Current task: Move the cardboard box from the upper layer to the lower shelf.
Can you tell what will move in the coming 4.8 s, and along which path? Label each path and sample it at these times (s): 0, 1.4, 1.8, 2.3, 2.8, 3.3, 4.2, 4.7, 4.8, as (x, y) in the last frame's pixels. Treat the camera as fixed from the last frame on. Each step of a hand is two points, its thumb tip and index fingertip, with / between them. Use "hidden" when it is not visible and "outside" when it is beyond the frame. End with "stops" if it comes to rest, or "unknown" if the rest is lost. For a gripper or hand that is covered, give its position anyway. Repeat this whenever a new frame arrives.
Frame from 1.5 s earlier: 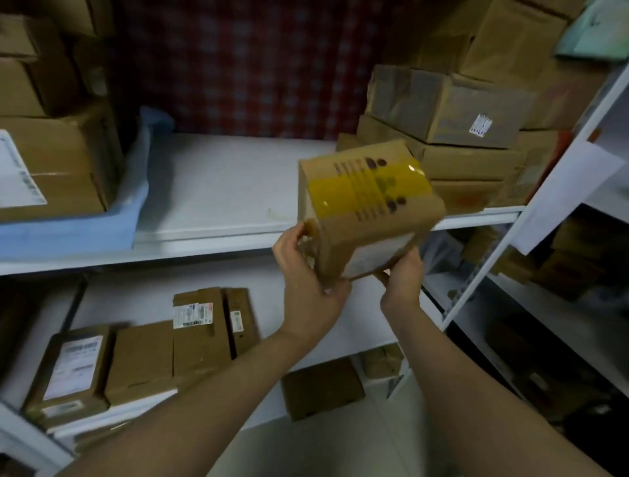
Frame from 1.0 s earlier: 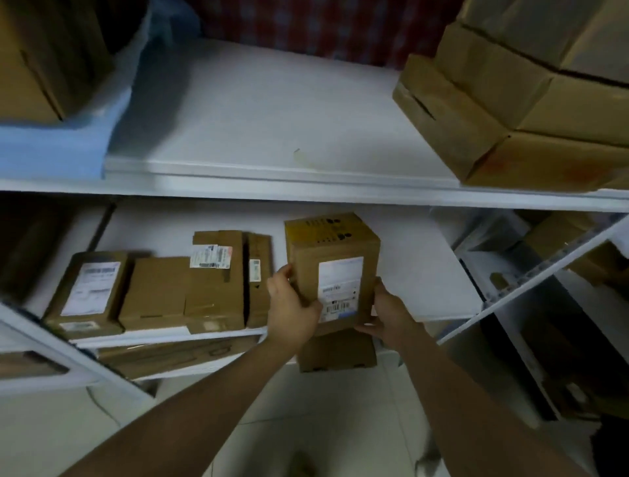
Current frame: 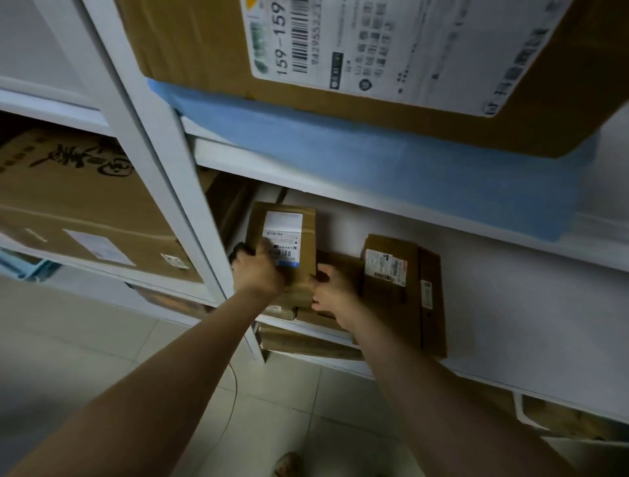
left hand: (273, 272)/(263, 236) outside unknown
right hand: (308, 277)/(316, 263) outside unknown

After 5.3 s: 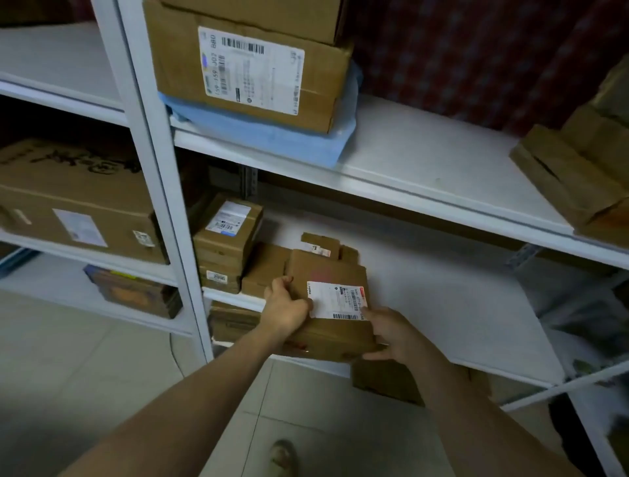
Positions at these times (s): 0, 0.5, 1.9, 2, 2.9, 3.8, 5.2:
square cardboard box with red mark and handwriting: (329, 305) (294, 253) (286, 247) stops
small plain brown taped box: outside outside outside outside outside (553, 130) (404, 289)
left hand: (310, 301)/(291, 277) (286, 248)/(276, 234) (547, 145)/(536, 159) (622, 109)/(607, 110) outside (486, 79)/(459, 97) (399, 318)/(383, 288)
right hand: (358, 308)/(359, 312) (313, 258)/(317, 258) outside outside outside outside (423, 313)/(419, 310)

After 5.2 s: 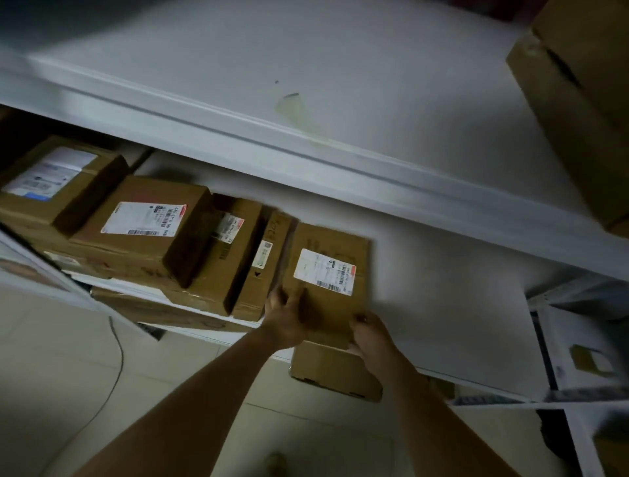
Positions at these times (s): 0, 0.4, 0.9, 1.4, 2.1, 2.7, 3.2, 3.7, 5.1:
small plain brown taped box: (326, 283) (314, 277) (321, 290) stops
greyish cardboard box with small barcode sticker: outside outside outside hidden hidden outside (239, 283) (238, 241) hidden
left hand: (311, 326)/(299, 279) (291, 317)/(282, 278) (456, 298)/(467, 297) unknown
right hand: (351, 318)/(352, 310) (335, 316)/(340, 309) (625, 320)/(586, 301) unknown

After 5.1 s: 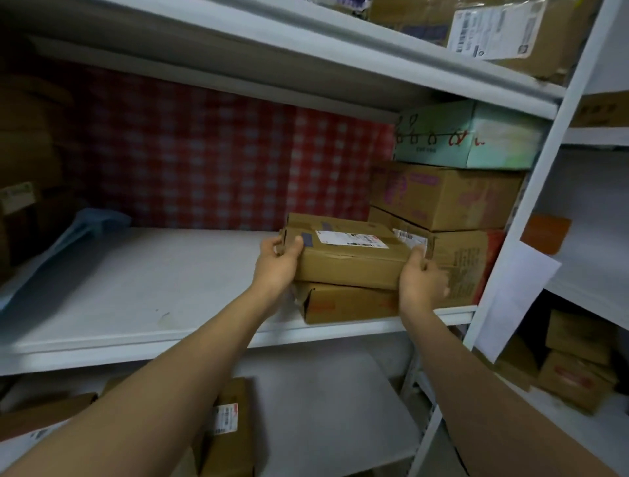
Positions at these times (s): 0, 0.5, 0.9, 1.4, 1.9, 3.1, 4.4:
flat cardboard box with blue print: (346, 252) (294, 294) (224, 439) (110, 424) (46, 431) (41, 433) (41, 433)
wide flat cardboard box with red smudges: (349, 303) (349, 303) (349, 303) (349, 303) hidden (324, 284) outside
left hand: (296, 233)/(287, 237) (233, 350)/(216, 323) outside outside outside (295, 277)/(284, 269) outside
right hand: (423, 247)/(409, 261) (373, 327)/(351, 337) (276, 442)/(268, 447) (148, 434)/(162, 417) (85, 435)/(111, 413) (421, 296)/(430, 299) (329, 467)/outside

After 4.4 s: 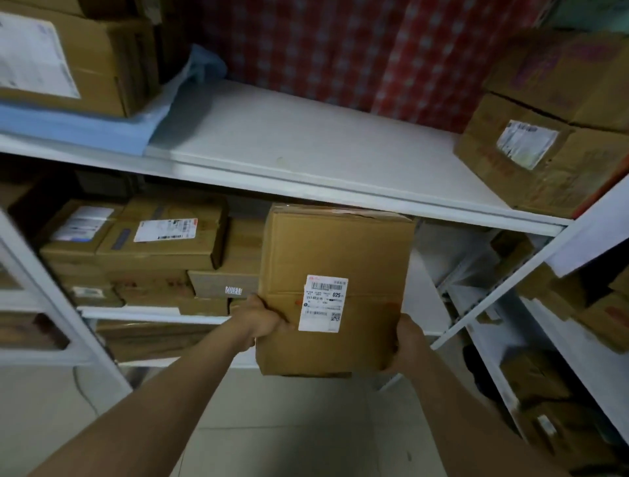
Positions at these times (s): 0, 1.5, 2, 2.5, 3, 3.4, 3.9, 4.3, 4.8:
wide flat cardboard box with red smudges: (332, 291) (344, 291) (357, 299) stops
mint green box: (590, 14) (590, 14) (590, 14) (590, 14) outside outside (498, 9) (403, 146) (413, 214)
left hand: (298, 328)/(268, 300) (341, 302)/(329, 292) (414, 237)/(409, 246) (618, 88)/(596, 73) outside outside outside/(441, 11) (339, 105)/(349, 123) (345, 185)/(347, 199)
right hand: (395, 308)/(383, 323) (384, 302)/(392, 303) (470, 252)/(458, 255) outside outside outside (594, 12)/outside (508, 152)/(464, 160) (487, 238)/(436, 254)

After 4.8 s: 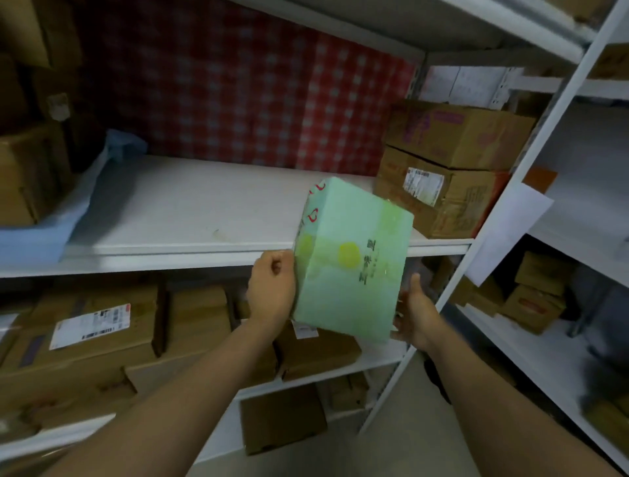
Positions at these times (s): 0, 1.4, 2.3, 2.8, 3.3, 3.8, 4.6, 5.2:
mint green box: (352, 261) (272, 315) (279, 307) stops
cardboard box with pink print: (457, 136) (457, 136) (457, 136) (457, 136) (461, 137) (422, 138) (360, 223) (289, 369)
left hand: (285, 249)/(290, 262) (258, 325)/(249, 308) (346, 274)/(349, 281) (441, 151)/(431, 155) (444, 96)/(451, 117) (383, 119)/(401, 126) (358, 267)/(307, 241) (278, 421)/(250, 408)
right hand: (415, 272)/(379, 293) (301, 316)/(299, 306) (400, 264)/(388, 275) (488, 159)/(484, 153) (504, 111)/(521, 119) (478, 117)/(480, 119) (430, 261)/(416, 267) (357, 366)/(349, 371)

